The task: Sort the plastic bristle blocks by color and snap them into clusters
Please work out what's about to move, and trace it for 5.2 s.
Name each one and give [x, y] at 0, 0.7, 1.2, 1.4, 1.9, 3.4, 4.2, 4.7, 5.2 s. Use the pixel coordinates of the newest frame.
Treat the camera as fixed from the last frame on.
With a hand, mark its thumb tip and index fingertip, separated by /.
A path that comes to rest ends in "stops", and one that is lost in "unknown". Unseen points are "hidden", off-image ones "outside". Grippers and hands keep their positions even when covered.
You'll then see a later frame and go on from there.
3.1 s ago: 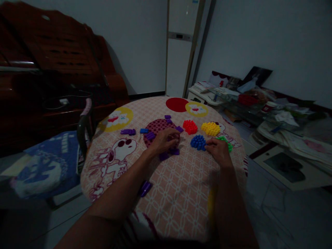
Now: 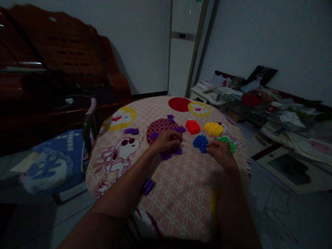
purple bristle block: [171, 118] [171, 118] [171, 118] [171, 118] [171, 118] [171, 118] [171, 118] [170, 117] [178, 129]
purple bristle block: [167, 141] [167, 141] [167, 141] [178, 143] [206, 148] [224, 163] stops
left hand: [180, 142]/[182, 139] [147, 128]/[148, 125] [160, 134]/[161, 132] [161, 133]/[161, 133] [161, 134]/[162, 132] [183, 147]/[186, 144] [167, 131]/[168, 132] [173, 120]/[171, 115] [180, 132]/[182, 130]
right hand: [207, 149]/[207, 147] [210, 141]/[210, 145] [173, 150]/[167, 139] [168, 148]/[161, 139] [202, 149]/[201, 146] [200, 165]/[198, 159] [199, 166]/[196, 160] [199, 167]/[194, 164] [199, 167]/[194, 167]

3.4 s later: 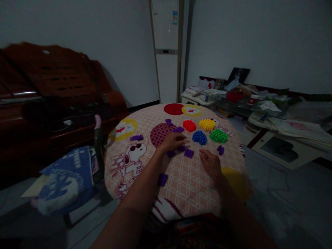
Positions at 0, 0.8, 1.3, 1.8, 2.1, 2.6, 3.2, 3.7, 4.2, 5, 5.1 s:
purple bristle block: [163, 180] [163, 180] [163, 180] [163, 180] [163, 180] [161, 180] [176, 140] hidden hidden hidden hidden
purple bristle block: [169, 122] [169, 122] [168, 121] [176, 130] hidden hidden hidden hidden hidden hidden hidden
purple bristle block: [178, 129] [178, 129] [178, 129] [181, 133] [173, 140] hidden hidden hidden hidden hidden hidden
purple bristle block: [189, 153] [189, 153] [189, 153] [189, 153] [189, 153] [189, 153] [189, 153] [189, 153] [189, 153] [202, 154] [202, 154]
left hand: [184, 142]/[186, 140] [168, 132]/[169, 133] [170, 123]/[167, 119] [179, 132]/[181, 130] [169, 140]/[169, 134] [164, 179]/[164, 172] [179, 138]/[178, 136] [181, 144]/[185, 142] [188, 143]/[188, 141] [206, 150]/[201, 151] [207, 150]/[201, 152]
right hand: [201, 155]/[198, 151] [200, 155]/[197, 152] [200, 156]/[196, 155] [200, 156]/[196, 158] [200, 157]/[197, 157] [200, 157]/[196, 158] [200, 156]/[196, 157] [200, 156]/[197, 157] [222, 152]/[218, 150] [202, 157]/[202, 151] [202, 157]/[201, 153]

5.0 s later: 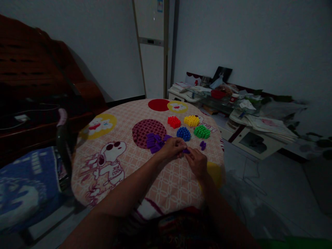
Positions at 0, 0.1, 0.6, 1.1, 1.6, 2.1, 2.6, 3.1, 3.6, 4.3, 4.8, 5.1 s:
purple bristle block: [186, 151] [185, 151] [188, 149] [197, 144] [199, 145] [200, 144] hidden hidden hidden hidden hidden hidden
purple bristle block: hidden hidden [168, 138] [168, 138] [168, 138] [168, 138] [168, 136] [177, 130] [200, 144] hidden hidden hidden
purple bristle block: hidden hidden hidden [172, 150] [172, 150] [172, 150] [172, 150] [172, 150] [172, 150] [172, 151] [184, 151] [195, 153]
left hand: [189, 147]/[184, 148] [189, 147]/[184, 149] [190, 152]/[189, 150] [200, 148]/[196, 146] [199, 148]/[198, 145] [199, 147]/[201, 143] [169, 136]/[171, 133] [181, 137]/[178, 132] [205, 150]/[200, 144] [176, 153]/[178, 146] [183, 151]/[184, 149] [193, 150]/[194, 150]
right hand: [186, 153]/[186, 148] [185, 154]/[185, 150] [188, 152]/[188, 152] [213, 145]/[213, 141] [205, 148]/[204, 141] stops

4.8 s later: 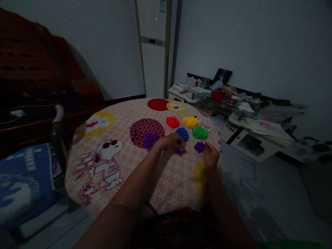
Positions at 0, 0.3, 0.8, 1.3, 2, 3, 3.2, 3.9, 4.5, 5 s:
purple bristle block: [181, 151] [192, 153] [193, 151] [198, 147] hidden hidden hidden hidden hidden hidden
purple bristle block: hidden hidden hidden hidden hidden [178, 133] [192, 140] [194, 144] hidden hidden
left hand: [181, 151]/[182, 150] [190, 151]/[191, 151] [193, 157]/[191, 153] [199, 152]/[197, 146] [159, 130]/[158, 128] [177, 135]/[179, 134] [188, 141]/[192, 140] [190, 148]/[195, 144] [189, 141]/[194, 136] [159, 144]/[156, 142]

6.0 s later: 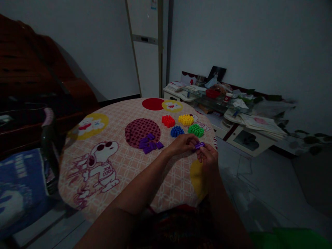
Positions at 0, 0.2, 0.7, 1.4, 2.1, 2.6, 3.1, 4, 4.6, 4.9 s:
purple bristle block: [159, 145] [159, 145] [159, 145] [171, 137] [189, 143] hidden hidden hidden hidden hidden
purple bristle block: hidden hidden hidden hidden [143, 143] [143, 143] [144, 141] [193, 144] [193, 145] hidden
left hand: [194, 147]/[197, 142] [183, 133]/[183, 131] [159, 125]/[160, 124] [170, 142]/[172, 140] [187, 149]/[189, 142] [182, 143]/[184, 138] [144, 142]/[142, 142] [189, 149]/[192, 149] [188, 150]/[193, 146] [181, 137]/[181, 133]

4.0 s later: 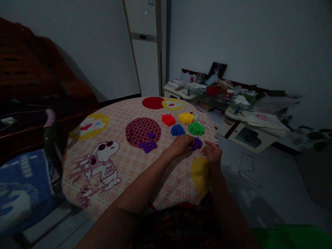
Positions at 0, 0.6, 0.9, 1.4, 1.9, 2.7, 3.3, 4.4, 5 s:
purple bristle block: [151, 136] [151, 136] [151, 136] [168, 138] [192, 142] [199, 147] hidden hidden hidden
purple bristle block: [153, 145] [153, 145] [153, 145] [153, 145] [153, 145] [153, 145] [154, 146] [193, 147] [204, 147]
left hand: [189, 147]/[192, 147] [189, 148]/[194, 144] [181, 135]/[181, 132] [157, 138]/[155, 138] [193, 142]/[190, 141] [157, 134]/[157, 134] [156, 145]/[155, 144] [191, 149]/[190, 144] [155, 138]/[156, 138]
right hand: [206, 146]/[204, 142] [206, 146]/[204, 142] [206, 147]/[204, 142] [205, 146]/[204, 142] [190, 149]/[191, 140] [196, 150]/[198, 146] [199, 148]/[201, 144] [189, 151]/[192, 144] [200, 149]/[205, 148]

